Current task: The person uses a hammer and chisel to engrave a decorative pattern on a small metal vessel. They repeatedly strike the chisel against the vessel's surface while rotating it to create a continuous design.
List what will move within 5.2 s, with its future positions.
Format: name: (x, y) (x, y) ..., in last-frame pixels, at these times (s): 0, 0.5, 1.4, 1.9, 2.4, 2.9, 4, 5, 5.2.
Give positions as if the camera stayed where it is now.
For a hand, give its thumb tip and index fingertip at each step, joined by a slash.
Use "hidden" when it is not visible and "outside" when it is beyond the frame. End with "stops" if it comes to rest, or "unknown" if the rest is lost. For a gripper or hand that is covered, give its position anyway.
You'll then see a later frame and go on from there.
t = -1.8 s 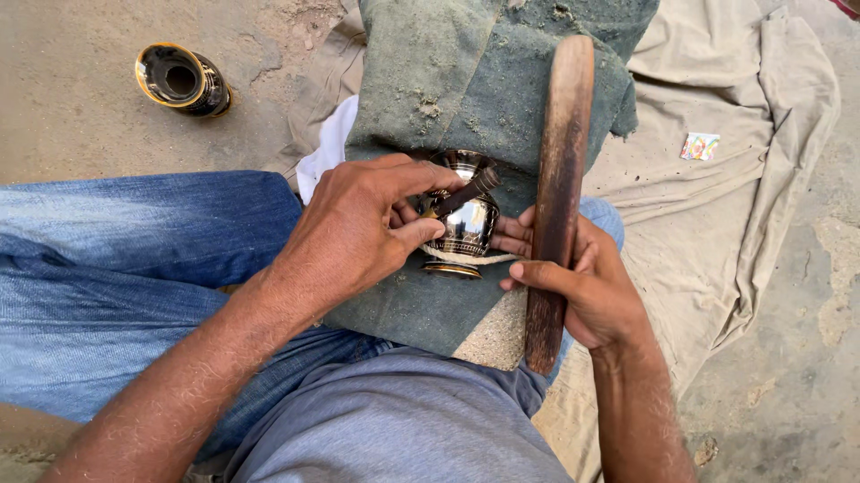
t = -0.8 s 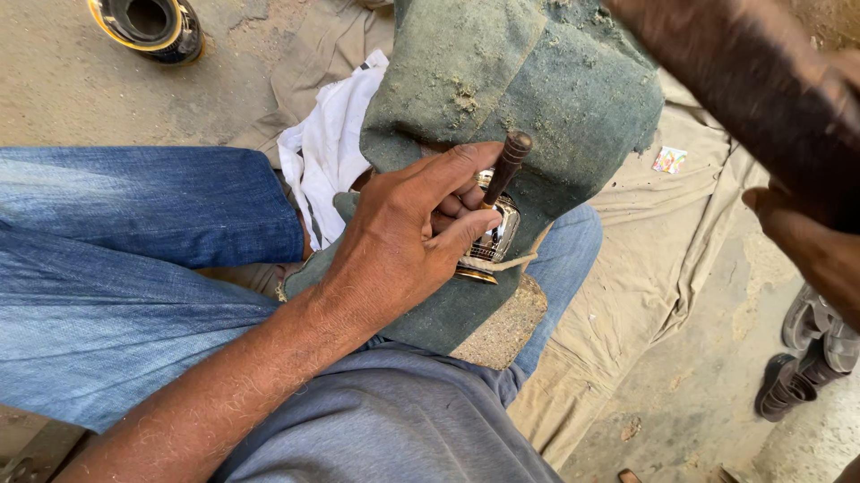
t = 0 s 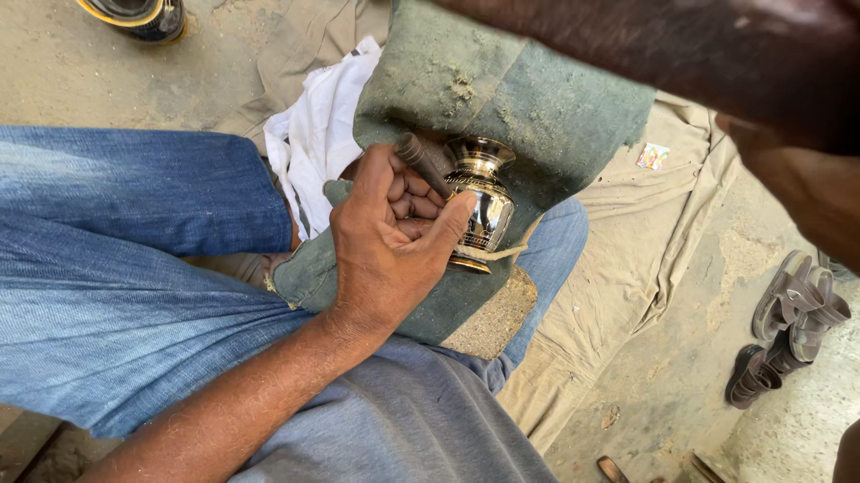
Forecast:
wooden mallet stick: (672, 47) (575, 104) (742, 131) (720, 296) (614, 347) (659, 334) (700, 346) (692, 304) (654, 298)
dark-handled chisel: (426, 169) (440, 176) (539, 176) (566, 239) (549, 282) (563, 228) (581, 161) (572, 200) (577, 211)
left hand: (467, 197)/(431, 179) (474, 200)/(438, 187) (516, 220)/(539, 157) (524, 259)/(575, 224) (505, 257)/(559, 270) (512, 240)/(585, 212) (541, 205)/(597, 152) (519, 215)/(582, 183) (527, 225)/(605, 196)
right hand: (701, 107)/(694, 36) (684, 104)/(647, 31) (699, 230)/(715, 164) (616, 318)/(645, 308) (575, 332)/(600, 331) (573, 360)/(603, 331) (602, 342)/(633, 326) (580, 335)/(611, 318) (577, 330)/(603, 325)

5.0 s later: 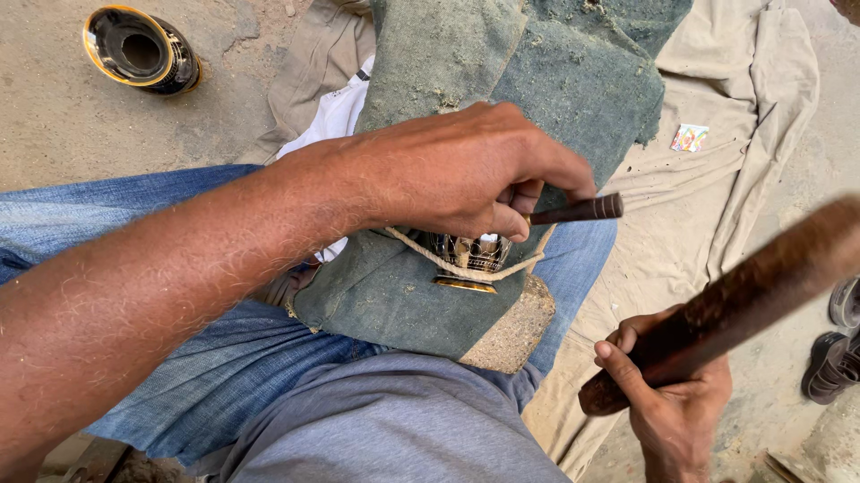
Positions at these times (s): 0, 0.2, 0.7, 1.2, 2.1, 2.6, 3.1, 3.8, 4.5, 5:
wooden mallet stick: (726, 309) (683, 302) (737, 331) (790, 257) (658, 44) (714, 29) (698, 116) (685, 258) (750, 286) (719, 318)
dark-handled chisel: (570, 212) (575, 224) (569, 237) (551, 193) (435, 167) (472, 160) (522, 159) (563, 222) (552, 212) (550, 237)
left hand: (515, 231)/(579, 193) (524, 241)/(604, 206) (514, 241)/(583, 223) (515, 225)/(560, 179) (470, 202)/(435, 178) (486, 210)/(469, 162) (511, 216)/(519, 157) (521, 255)/(568, 212) (506, 237)/(570, 195) (497, 250)/(558, 228)
right hand: (602, 345)/(636, 326) (601, 339)/(629, 333) (625, 323)/(643, 319) (686, 292)/(728, 258) (706, 140)/(732, 95) (632, 114)/(646, 63) (691, 184)/(710, 147) (678, 304)/(718, 286) (629, 324)/(655, 318) (648, 343)/(676, 340)

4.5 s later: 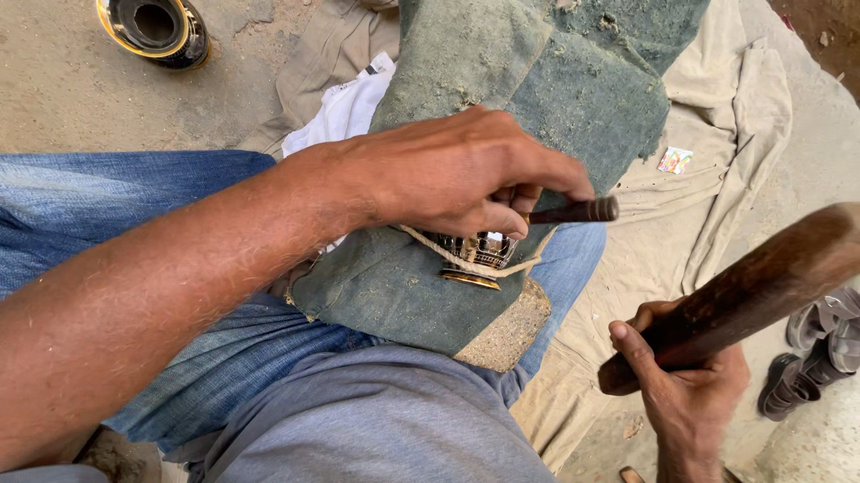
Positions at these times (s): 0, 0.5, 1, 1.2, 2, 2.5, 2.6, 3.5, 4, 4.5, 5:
wooden mallet stick: (736, 298) (708, 326) (751, 316) (800, 211) (573, 80) (753, 7) outside (629, 76) (746, 147) (682, 305) (731, 304)
dark-handled chisel: (567, 213) (562, 238) (501, 131) (475, 138) (437, 172) (443, 149) (448, 146) (523, 143) (559, 142) (585, 204) (582, 220)
left hand: (520, 235)/(585, 198) (510, 247)/(571, 230) (503, 184)/(507, 128) (486, 184)/(472, 150) (474, 197)/(442, 192) (480, 181)/(447, 172) (486, 182)/(450, 169) (520, 197)/(525, 145) (539, 201)/(560, 140) (527, 219)/(612, 182) (526, 227)/(599, 199)
right hand: (622, 329)/(646, 325) (640, 347)/(667, 345) (692, 311)/(732, 297) (717, 224)/(773, 169) (691, 102)/(679, 50) (754, 80)/(747, 34) (761, 76)/(750, 36) (697, 150)/(690, 73) (731, 251)/(764, 194) (607, 350)/(633, 324) (622, 353)/(639, 342)

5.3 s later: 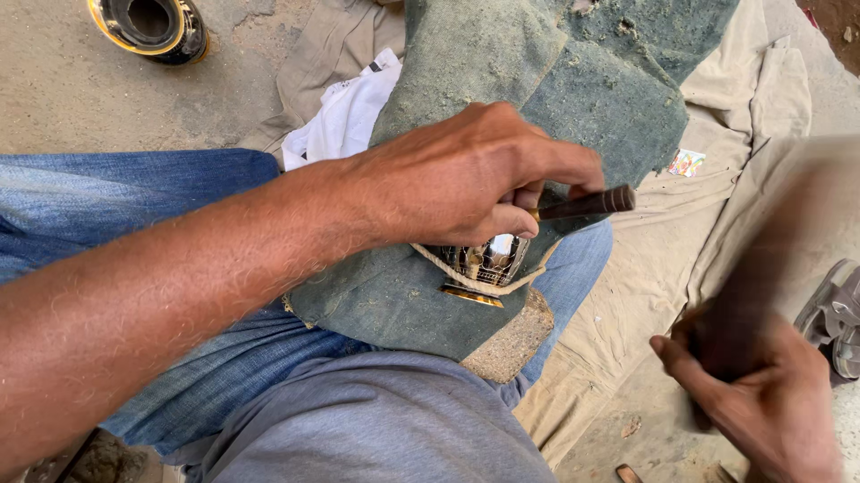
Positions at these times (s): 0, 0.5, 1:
wooden mallet stick: (759, 275) (812, 127) (678, 126)
dark-handled chisel: (580, 207) (551, 174) (507, 156)
left hand: (532, 234)/(593, 190) (521, 220)/(553, 152) (506, 204)/(509, 144)
right hand: (660, 336)/(690, 320) (708, 254)/(747, 204) (715, 212)/(745, 175)

